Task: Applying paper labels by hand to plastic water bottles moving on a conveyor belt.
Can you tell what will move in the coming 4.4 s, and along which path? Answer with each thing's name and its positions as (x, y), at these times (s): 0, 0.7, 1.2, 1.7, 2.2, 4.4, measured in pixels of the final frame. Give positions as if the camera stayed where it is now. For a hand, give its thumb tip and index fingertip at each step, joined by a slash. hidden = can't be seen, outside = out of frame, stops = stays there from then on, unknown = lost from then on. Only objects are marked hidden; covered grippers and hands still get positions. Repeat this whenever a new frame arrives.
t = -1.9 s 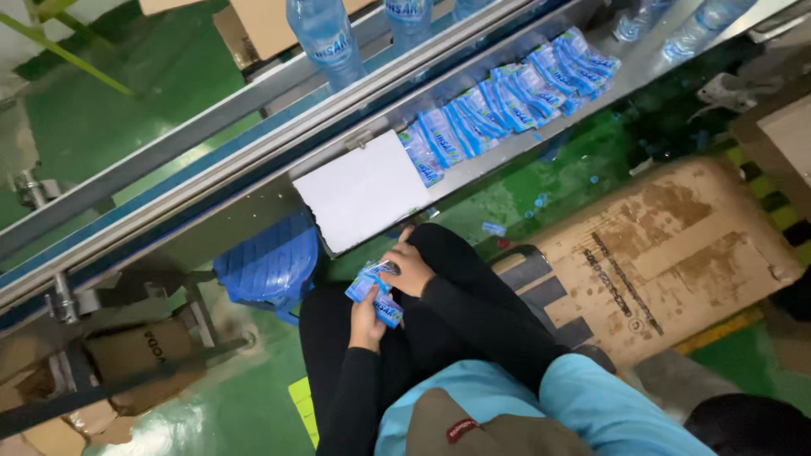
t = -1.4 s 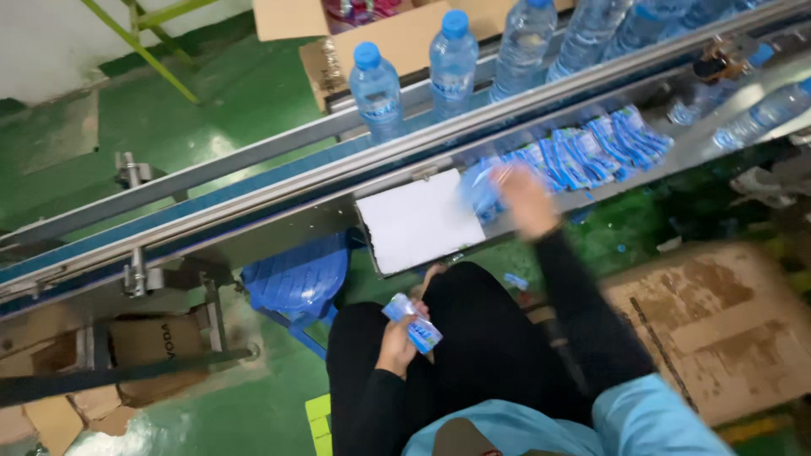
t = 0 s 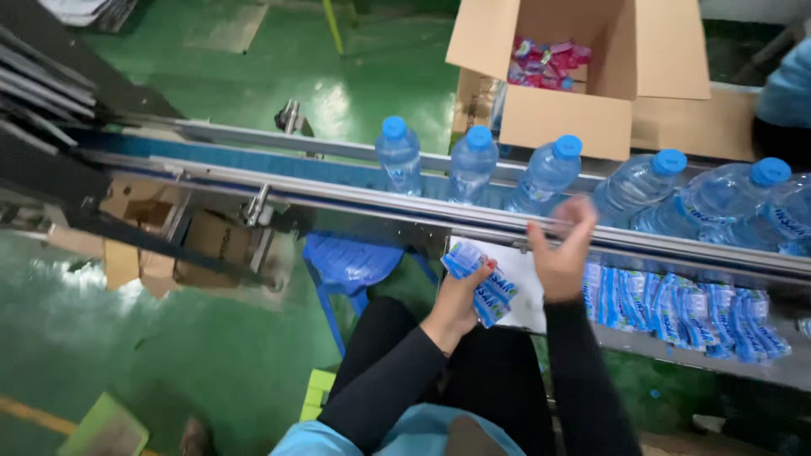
stack of blue labels: (480, 282) (420, 320) (382, 329) (370, 323) (374, 332) (390, 314)
blue bottle label: hidden (556, 224) (500, 180) (463, 173) (405, 172) hidden
left hand: (494, 271)/(486, 266) (423, 307)/(427, 296) (382, 317)/(386, 311) (371, 312)/(375, 306) (377, 320)/(380, 318) (402, 300)/(400, 297)
right hand: (524, 234)/(575, 212) (575, 229)/(573, 235) (501, 180)/(552, 145) (475, 156)/(501, 148) (397, 304)/(416, 275) (402, 322)/(413, 309)

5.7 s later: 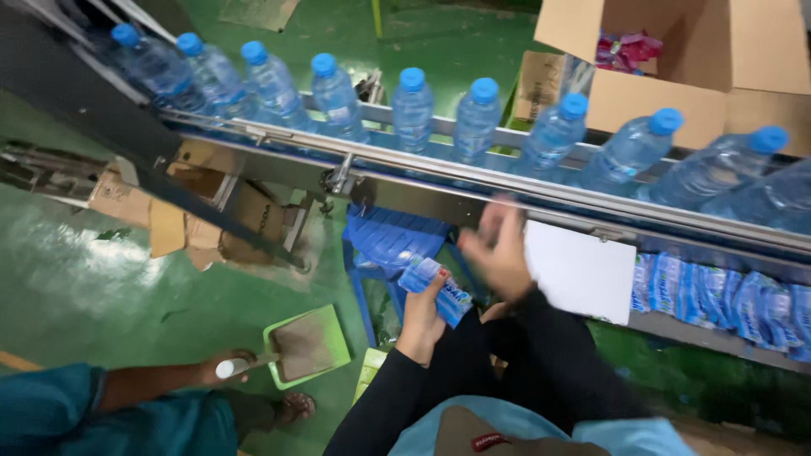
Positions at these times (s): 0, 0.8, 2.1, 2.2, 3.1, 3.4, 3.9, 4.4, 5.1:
stack of blue labels: (435, 289) (484, 285) (475, 284) (468, 287) (489, 301) (487, 300) (479, 301) (471, 294) (472, 296)
blue bottle label: hidden hidden (597, 103) (564, 137) (480, 135) (480, 135) (480, 135) (480, 135) hidden
blue bottle label: hidden hidden hidden hidden outside outside (783, 145) (422, 104) (422, 104)
left hand: (449, 276)/(444, 272) (482, 274)/(490, 266) (481, 275)/(483, 269) (477, 275)/(477, 271) (495, 289)/(499, 281) (490, 287)/(496, 282) (482, 286)/(486, 285) (481, 287)/(480, 280) (476, 288)/(478, 278)
right hand: (459, 241)/(494, 213) (690, 163)/(682, 178) (592, 120)/(609, 124) (548, 136)/(597, 113) (763, 206)/(762, 214) (759, 143)/(768, 144) (604, 154)/(672, 119) (511, 263)/(538, 235) (579, 128)/(608, 127)

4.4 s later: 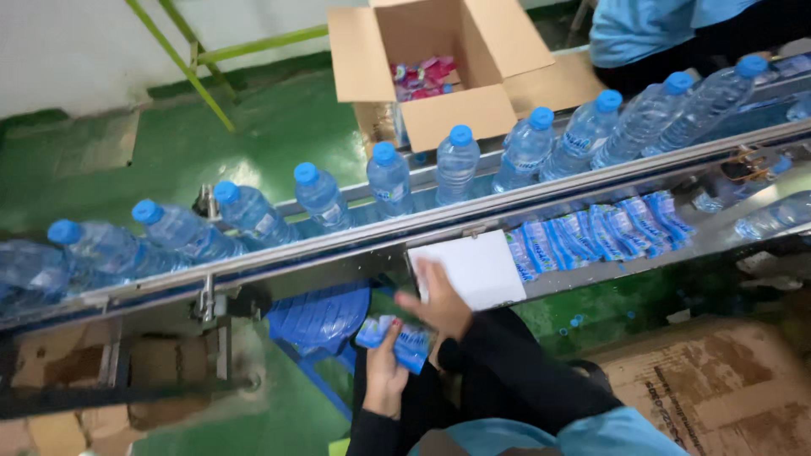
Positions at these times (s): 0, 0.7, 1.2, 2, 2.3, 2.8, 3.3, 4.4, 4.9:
stack of blue labels: (394, 342) (394, 344) (386, 351) (409, 340) (401, 344) (394, 347) (411, 344) (478, 343) (477, 325)
blue bottle label: hidden (349, 179) (302, 221) (131, 284) (131, 284) (131, 284) (131, 284) hidden hidden
blue bottle label: hidden hidden hidden (479, 203) (440, 183) (386, 204) (386, 204) (386, 204) hidden
left hand: (399, 331)/(396, 324) (393, 335)/(393, 323) (383, 339)/(384, 331) (408, 329)/(408, 320) (402, 333)/(403, 325) (404, 328)/(400, 327) (406, 330)/(409, 319) (480, 330)/(478, 330) (484, 314)/(488, 321)
right hand: (402, 303)/(415, 265) (392, 169)/(412, 160) (332, 210)/(359, 146) (510, 208)/(506, 210) (453, 166)/(475, 145) (406, 352)/(418, 337) (492, 160)/(492, 173) (502, 338)/(499, 342) (576, 305)/(567, 309)

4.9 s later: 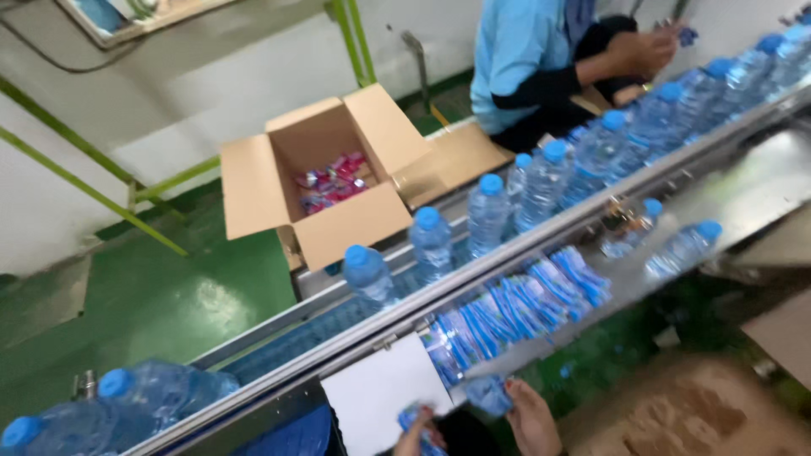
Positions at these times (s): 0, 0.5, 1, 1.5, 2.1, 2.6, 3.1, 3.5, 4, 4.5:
stack of blue labels: (421, 431) (371, 439) outside outside outside outside outside outside outside outside
blue bottle label: (488, 395) (476, 381) (310, 252) outside stops
blue bottle label: hidden hidden hidden hidden hidden hidden hidden outside (80, 404) outside
left hand: (426, 416)/(433, 422) (382, 418)/(388, 412) (322, 436)/(319, 454) outside outside outside outside outside outside outside
right hand: (512, 384)/(504, 391) (511, 379)/(499, 391) (448, 246)/(451, 249) (378, 316)/(415, 272) outside (349, 291)/(337, 254) outside outside (212, 351)/(230, 343) (158, 358)/(160, 341)

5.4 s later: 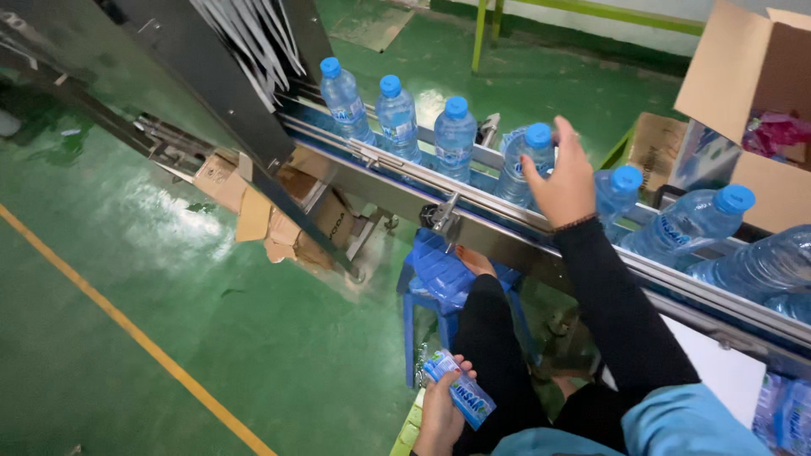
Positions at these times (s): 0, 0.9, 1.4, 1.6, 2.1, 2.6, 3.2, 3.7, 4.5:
stack of blue labels: (460, 388) (450, 386) (442, 382) (439, 372) (477, 344) (451, 345) (431, 332) stops
blue bottle label: (520, 158) (433, 149) (393, 126) (393, 126) (393, 126) hidden hidden hidden hidden
blue bottle label: hidden hidden hidden hidden hidden (553, 112) (583, 204) hidden hidden
blue bottle label: hidden hidden hidden hidden hidden hidden hidden (528, 132) (536, 188)
left hand: (460, 379)/(462, 364) (451, 378)/(451, 364) (441, 372)/(440, 359) (436, 362)/(436, 352) (471, 329)/(474, 324) (445, 331)/(446, 324) (434, 321)/(434, 314) (430, 313)/(432, 302) (441, 319)/(436, 312)
right hand: (524, 165)/(555, 127) (440, 154)/(482, 115) (388, 128)/(436, 73) (387, 220)/(411, 170) (504, 334)/(500, 339) (563, 130)/(563, 149) (437, 326)/(445, 310) (515, 145)/(523, 162) (453, 328)/(459, 324)

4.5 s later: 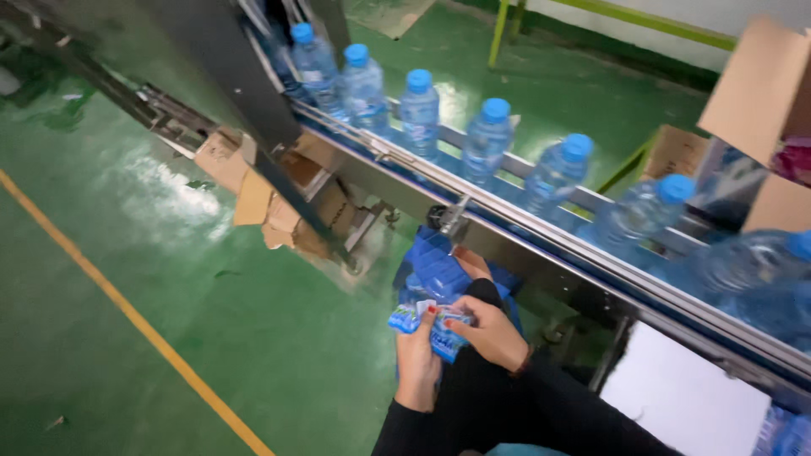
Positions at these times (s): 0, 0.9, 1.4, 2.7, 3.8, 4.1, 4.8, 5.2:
stack of blue labels: (428, 327) (481, 334) (499, 338) (429, 337) (475, 338) (457, 336) (436, 317) (448, 318)
blue bottle label: hidden hidden hidden hidden (496, 335) (570, 135) hidden hidden
blue bottle label: hidden hidden hidden hidden hidden hidden (455, 310) (513, 109)
left hand: (435, 316)/(430, 309) (486, 317)/(483, 313) (491, 316)/(500, 311) (424, 319)/(426, 322) (476, 323)/(474, 321) (456, 325)/(459, 310) (447, 301)/(440, 299) (447, 306)/(450, 296)
right hand: (447, 328)/(453, 324) (525, 260)/(573, 224) (571, 298)/(563, 298) (464, 110)/(480, 93) (501, 327)/(499, 330) (571, 149)/(569, 158) (454, 317)/(461, 309) (513, 133)/(531, 140)

